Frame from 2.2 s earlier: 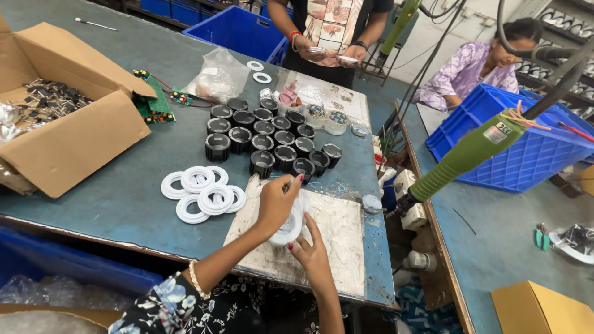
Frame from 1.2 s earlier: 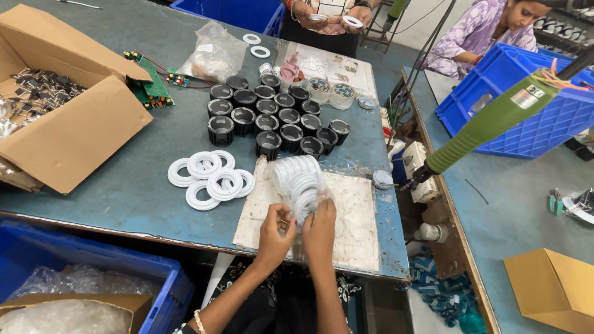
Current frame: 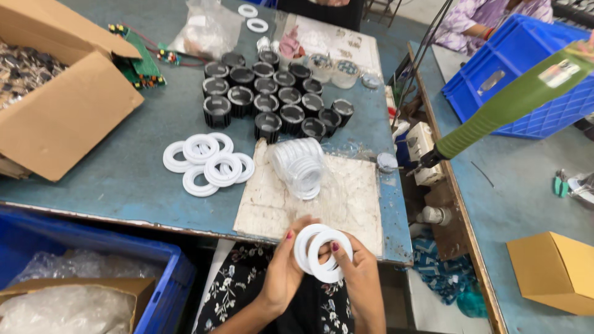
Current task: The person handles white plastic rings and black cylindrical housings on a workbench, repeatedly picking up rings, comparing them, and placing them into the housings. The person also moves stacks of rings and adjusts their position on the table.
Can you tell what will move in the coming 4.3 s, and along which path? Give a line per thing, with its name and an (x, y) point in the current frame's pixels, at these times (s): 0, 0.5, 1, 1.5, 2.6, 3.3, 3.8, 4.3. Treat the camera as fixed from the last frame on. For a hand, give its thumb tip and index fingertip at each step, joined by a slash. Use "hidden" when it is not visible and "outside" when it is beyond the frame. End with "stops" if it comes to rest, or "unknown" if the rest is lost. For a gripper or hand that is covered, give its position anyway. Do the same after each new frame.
white plastic ring: (313, 248) (306, 252) (295, 253) (294, 253) (294, 256) (292, 257) (292, 266) (302, 273)
white plastic ring: (330, 256) (333, 263) (321, 289) (373, 259) (345, 215) stops
left hand: (293, 235)/(309, 220) (291, 230)/(311, 224) (281, 219)/(323, 222) (270, 212)/(322, 218) (285, 217)/(329, 233) (279, 212)/(333, 229) (288, 224)/(335, 238) (293, 230)/(339, 245)
right hand: (334, 242)/(327, 234) (342, 249)/(330, 242) (338, 278)/(325, 265) (390, 262)/(378, 246) (297, 289)/(285, 295) (323, 287)/(332, 263) (275, 285)/(284, 255) (276, 294)/(290, 268)

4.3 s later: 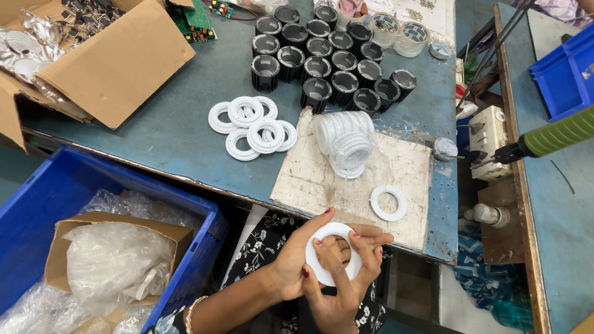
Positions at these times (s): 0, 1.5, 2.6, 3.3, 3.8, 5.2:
white plastic ring: (333, 254) (335, 263) (338, 261) (333, 243) (332, 247) (325, 263)
white plastic ring: (388, 202) (388, 202) (388, 202) (388, 202) (388, 202) (375, 251)
left hand: (330, 209)/(377, 232) (323, 218)/(375, 244) (316, 209)/(376, 242) (314, 201)/(369, 209) (315, 212)/(358, 213) (346, 244)/(365, 225)
right hand: (304, 269)/(321, 247) (309, 272)/(340, 239) (312, 275)/(327, 267) (333, 284)/(371, 248) (358, 260)/(365, 254) (355, 278)/(400, 250)

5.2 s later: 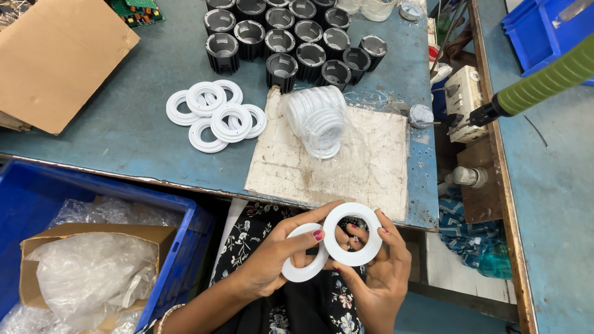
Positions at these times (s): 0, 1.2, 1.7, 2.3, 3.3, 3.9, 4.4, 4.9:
white plastic ring: (303, 252) (299, 257) (314, 262) (301, 258) (320, 246) (364, 215) (366, 114) (369, 123)
white plastic ring: (353, 234) (345, 241) (342, 266) (339, 246) (341, 238) (370, 215) (367, 112) (369, 120)
left hand: (322, 230)/(342, 206) (316, 238)/(334, 216) (329, 257)/(345, 242) (314, 232)/(334, 222) (317, 213)/(339, 215) (313, 209)/(320, 198) (276, 148)/(275, 135) (277, 151)/(275, 137)
right hand: (336, 261)/(379, 229) (368, 250)/(365, 229) (350, 236)/(352, 250) (349, 263)/(346, 221) (331, 245)/(342, 235) (362, 236)/(378, 200) (365, 126)/(370, 99) (313, 141)/(319, 131)

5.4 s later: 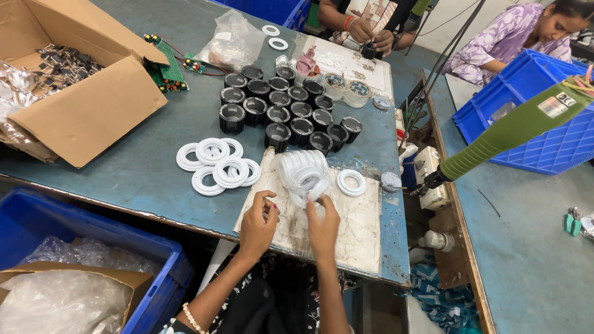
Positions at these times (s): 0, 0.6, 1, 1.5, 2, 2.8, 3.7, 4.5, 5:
white plastic ring: (311, 187) (304, 271) (303, 276) (302, 273) (304, 276) (293, 270) (288, 290) stops
white plastic ring: (316, 187) (317, 270) (361, 284) (353, 279) (335, 281) (330, 274) (327, 284) stops
left hand: (274, 208)/(274, 197) (296, 246)/(322, 242) (288, 247)/(327, 246) (285, 244)/(324, 242) (286, 252)/(313, 250) (275, 245)/(300, 242) (305, 274)/(316, 262) (305, 276)/(316, 268) (301, 273)/(316, 265)
right hand: (308, 201)/(310, 197) (315, 299)/(318, 284) (382, 304)/(369, 285) (368, 297)/(358, 276) (322, 290)/(329, 274) (327, 296)/(331, 268) (340, 299)/(334, 276) (349, 281)/(327, 288) (327, 304)/(326, 279)

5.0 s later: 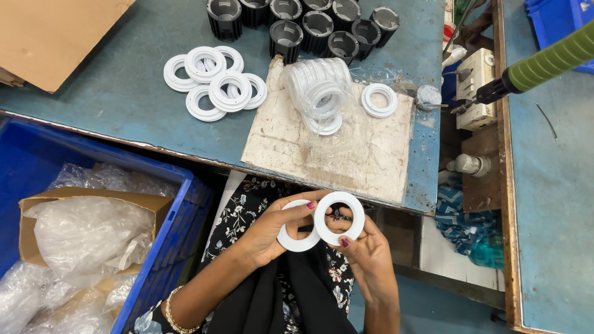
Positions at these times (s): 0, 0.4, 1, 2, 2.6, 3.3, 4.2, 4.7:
white plastic ring: (299, 225) (306, 234) (306, 234) (310, 223) (277, 145) (279, 147) (306, 181) (322, 207)
white plastic ring: (339, 218) (344, 228) (344, 229) (354, 216) (391, 148) (399, 137) (398, 128) (398, 128)
left hand: (312, 205)/(330, 196) (321, 217)/(335, 206) (320, 216)/(336, 208) (318, 200)/(334, 195) (279, 127)/(285, 120) (280, 127)/(291, 128) (281, 147)/(309, 156) (284, 165)/(336, 165)
right hand: (342, 236)/(342, 210) (328, 232)/(342, 207) (332, 241)/(348, 209) (362, 224)/(359, 205) (391, 158)/(395, 144) (405, 143)/(409, 136) (332, 202)/(324, 189) (345, 224)/(336, 207)

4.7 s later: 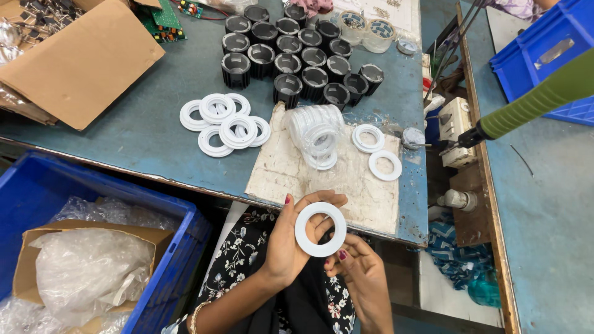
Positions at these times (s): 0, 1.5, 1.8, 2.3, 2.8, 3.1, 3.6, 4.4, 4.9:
white plastic ring: (320, 229) (334, 229) (333, 221) (336, 232) (394, 169) (385, 160) stops
white plastic ring: hidden hidden hidden hidden hidden hidden hidden (335, 234) (379, 247)
left hand: (286, 194)/(331, 194) (317, 219)/(332, 204) (316, 218)/(328, 199) (320, 225)/(332, 210) (317, 171)/(296, 142) (306, 173)/(301, 157) (306, 173)/(302, 158) (315, 223)/(335, 209) (298, 208)/(337, 205)
right hand: (341, 250)/(332, 235) (354, 242)/(349, 226) (354, 241)/(354, 220) (353, 240)/(343, 227) (383, 187)/(389, 172) (378, 176)/(380, 164) (302, 145)/(312, 136) (326, 257)/(332, 242) (404, 264)/(386, 250)

